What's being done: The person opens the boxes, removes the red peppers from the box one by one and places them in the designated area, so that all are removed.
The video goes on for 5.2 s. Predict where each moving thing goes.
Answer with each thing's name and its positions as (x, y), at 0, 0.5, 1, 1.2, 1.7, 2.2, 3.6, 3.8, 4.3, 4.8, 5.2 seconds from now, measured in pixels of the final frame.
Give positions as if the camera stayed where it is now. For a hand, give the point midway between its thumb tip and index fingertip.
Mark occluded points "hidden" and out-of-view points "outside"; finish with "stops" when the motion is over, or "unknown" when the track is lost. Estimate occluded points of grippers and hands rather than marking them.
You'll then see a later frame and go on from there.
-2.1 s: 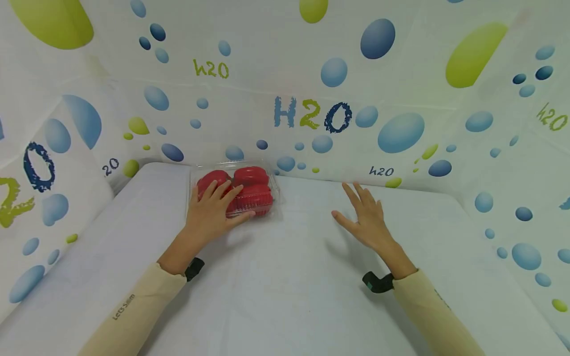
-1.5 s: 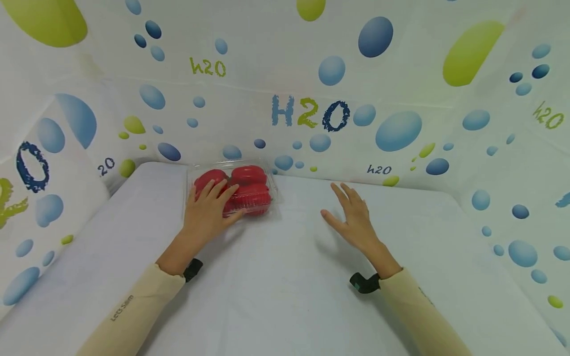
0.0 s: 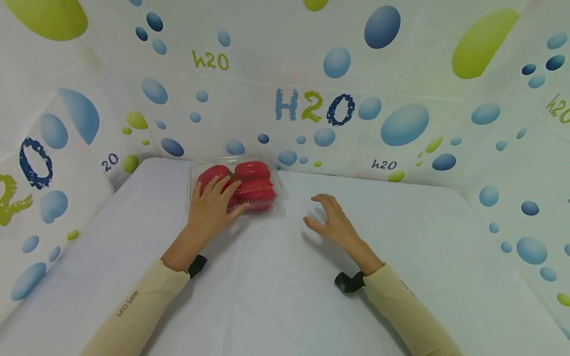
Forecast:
left hand: (235, 195) (235, 195) (235, 195) (235, 195) (234, 196) (235, 197) (231, 196) (229, 194) (221, 195) (215, 196) (214, 196)
right hand: (302, 209) (290, 209) (284, 206) (282, 206) (278, 203) (278, 200) stops

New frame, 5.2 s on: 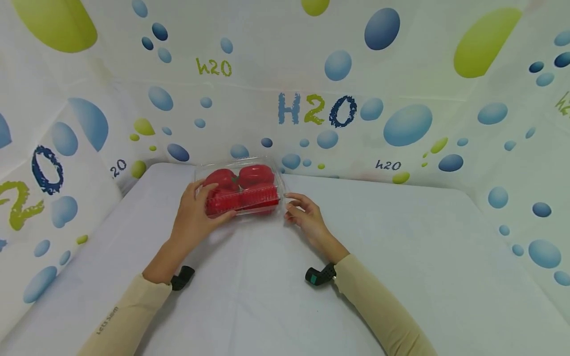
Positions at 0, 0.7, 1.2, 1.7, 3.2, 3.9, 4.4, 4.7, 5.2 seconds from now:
left hand: (218, 199) (216, 201) (214, 201) (212, 201) (207, 205) (204, 205) (202, 205) stops

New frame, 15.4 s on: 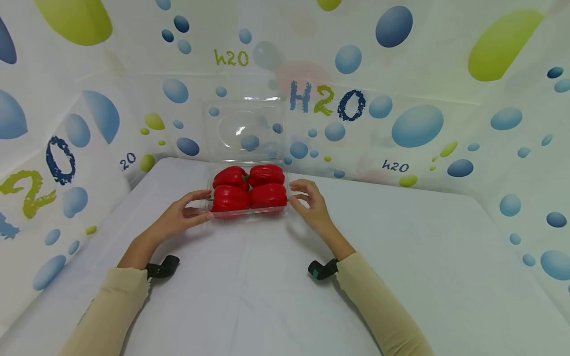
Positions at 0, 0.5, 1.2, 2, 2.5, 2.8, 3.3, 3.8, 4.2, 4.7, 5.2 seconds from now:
right hand: (283, 192) (273, 196) (265, 195) (260, 194) (259, 193) (259, 193) (260, 193) (260, 192) (260, 192) (263, 187) (264, 188)

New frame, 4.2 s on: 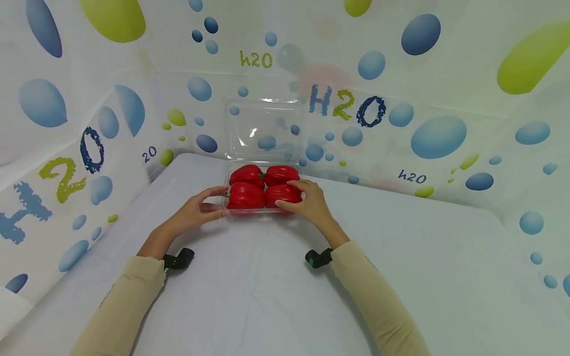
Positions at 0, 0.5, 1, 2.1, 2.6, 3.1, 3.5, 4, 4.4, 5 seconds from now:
right hand: (276, 192) (279, 188) (280, 188) (280, 188) (281, 189) (281, 189) (284, 187) (285, 186) stops

